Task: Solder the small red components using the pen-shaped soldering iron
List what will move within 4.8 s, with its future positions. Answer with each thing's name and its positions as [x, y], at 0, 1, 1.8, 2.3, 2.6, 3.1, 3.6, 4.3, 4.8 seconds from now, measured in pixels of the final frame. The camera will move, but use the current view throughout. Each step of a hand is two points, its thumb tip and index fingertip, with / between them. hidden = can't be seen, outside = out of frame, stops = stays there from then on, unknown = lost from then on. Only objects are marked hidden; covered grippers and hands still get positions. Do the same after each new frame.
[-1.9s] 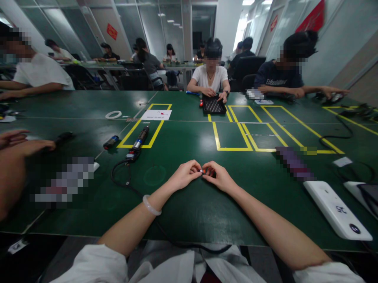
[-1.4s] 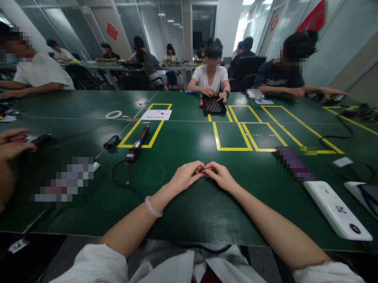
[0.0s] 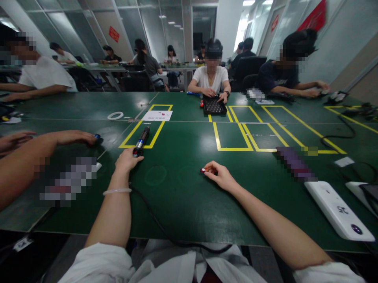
black and blue corded pen-shaped tool: [141, 141] [184, 149] [203, 158] [204, 157] [206, 155] [169, 143] [138, 142] stops
left hand: [144, 156]/[138, 149] [186, 167]/[183, 154] [200, 177]/[202, 162] [204, 175]/[202, 162] [202, 173]/[200, 161] [168, 158]/[163, 150] [139, 155]/[133, 147] [139, 155]/[135, 153] [136, 151]/[133, 152]

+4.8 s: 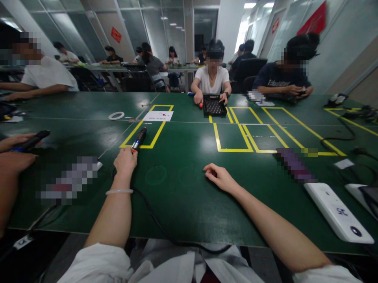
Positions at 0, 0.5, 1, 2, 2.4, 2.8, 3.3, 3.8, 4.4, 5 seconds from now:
black and blue corded pen-shaped tool: [139, 141] [139, 141] [139, 141] [139, 141] [139, 141] [139, 141] [139, 143] [148, 142] [194, 154] [204, 158]
small red component: hidden [139, 144] [203, 168] [203, 171] stops
left hand: [137, 151]/[134, 152] [144, 147]/[142, 146] [201, 170]/[204, 164] [204, 173]/[205, 170] [203, 174]/[204, 172] [195, 164]/[196, 162] [144, 155]/[132, 148] [155, 157]/[147, 151] [194, 173]/[193, 159] [200, 179]/[201, 162]

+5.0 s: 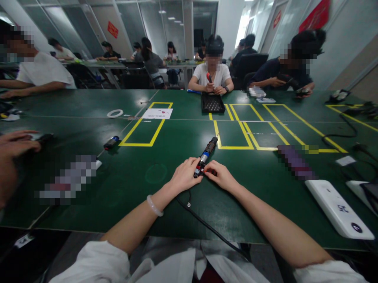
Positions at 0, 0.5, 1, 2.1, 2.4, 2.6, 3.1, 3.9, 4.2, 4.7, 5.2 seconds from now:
black and blue corded pen-shaped tool: [206, 156] [206, 155] [193, 147] [137, 139] [140, 139] [140, 139] [140, 139] [140, 139] [140, 139] [140, 139] [136, 140]
small red component: [202, 171] [200, 169] hidden hidden hidden [149, 143] [203, 167] stops
left hand: [201, 177]/[202, 160] [204, 173]/[203, 157] [187, 164]/[187, 149] [135, 154]/[128, 150] [133, 149]/[130, 150] [151, 145]/[151, 142] [202, 169]/[206, 162] [204, 171]/[207, 168] [202, 172]/[205, 169] [177, 151]/[176, 147] [140, 155]/[133, 148]

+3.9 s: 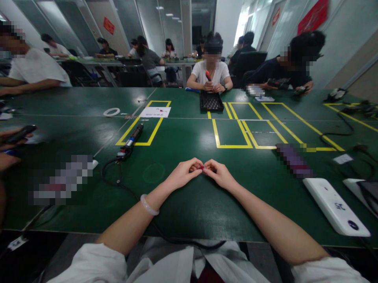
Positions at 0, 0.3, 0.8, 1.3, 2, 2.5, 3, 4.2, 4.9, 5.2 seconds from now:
black and blue corded pen-shaped tool: [131, 141] [131, 141] [131, 141] [132, 139] [180, 148] [199, 155] [201, 155] [142, 139] [133, 140] [133, 140]
small red component: [201, 167] [202, 168] [201, 168] [201, 169] [201, 167] [200, 170] [198, 169] hidden hidden [133, 144]
left hand: [202, 171]/[205, 168] [200, 171]/[203, 168] [174, 150]/[173, 146] [137, 155]/[130, 147] [186, 165]/[183, 150] [198, 176]/[201, 159] [200, 176]/[201, 158] [144, 152]/[137, 143] [136, 151]/[132, 150] [136, 146]/[134, 145]

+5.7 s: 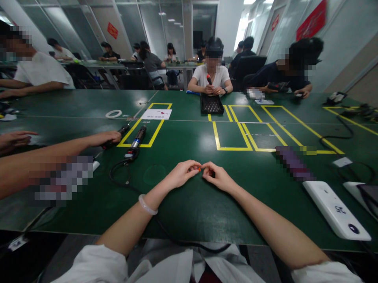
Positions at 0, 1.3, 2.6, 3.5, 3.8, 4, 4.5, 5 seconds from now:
black and blue corded pen-shaped tool: [136, 143] [136, 143] [136, 143] [136, 143] [137, 142] [137, 142] [165, 145] [202, 156]
left hand: [199, 171]/[202, 167] [201, 174]/[202, 171] [201, 174]/[202, 170] [156, 148]/[151, 142] [140, 155]/[130, 149] [142, 156]/[135, 150] [170, 161]/[164, 151] [198, 176]/[199, 160]

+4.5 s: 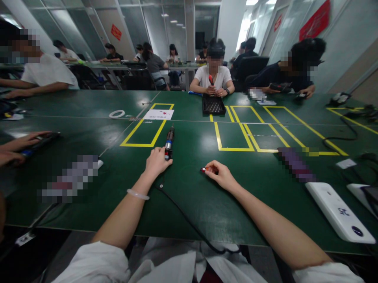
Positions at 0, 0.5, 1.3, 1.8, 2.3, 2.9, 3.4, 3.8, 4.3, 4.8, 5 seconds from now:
black and blue corded pen-shaped tool: [169, 144] [204, 155] [206, 155] [200, 149] [171, 145] [138, 139] stops
small red component: [203, 171] [205, 169] [201, 169] [187, 164] hidden hidden hidden [137, 145] [202, 167] [203, 171] [203, 170]
left hand: [172, 160]/[166, 150] [200, 176]/[201, 160] [205, 174]/[202, 162] [193, 166]/[190, 156] unknown

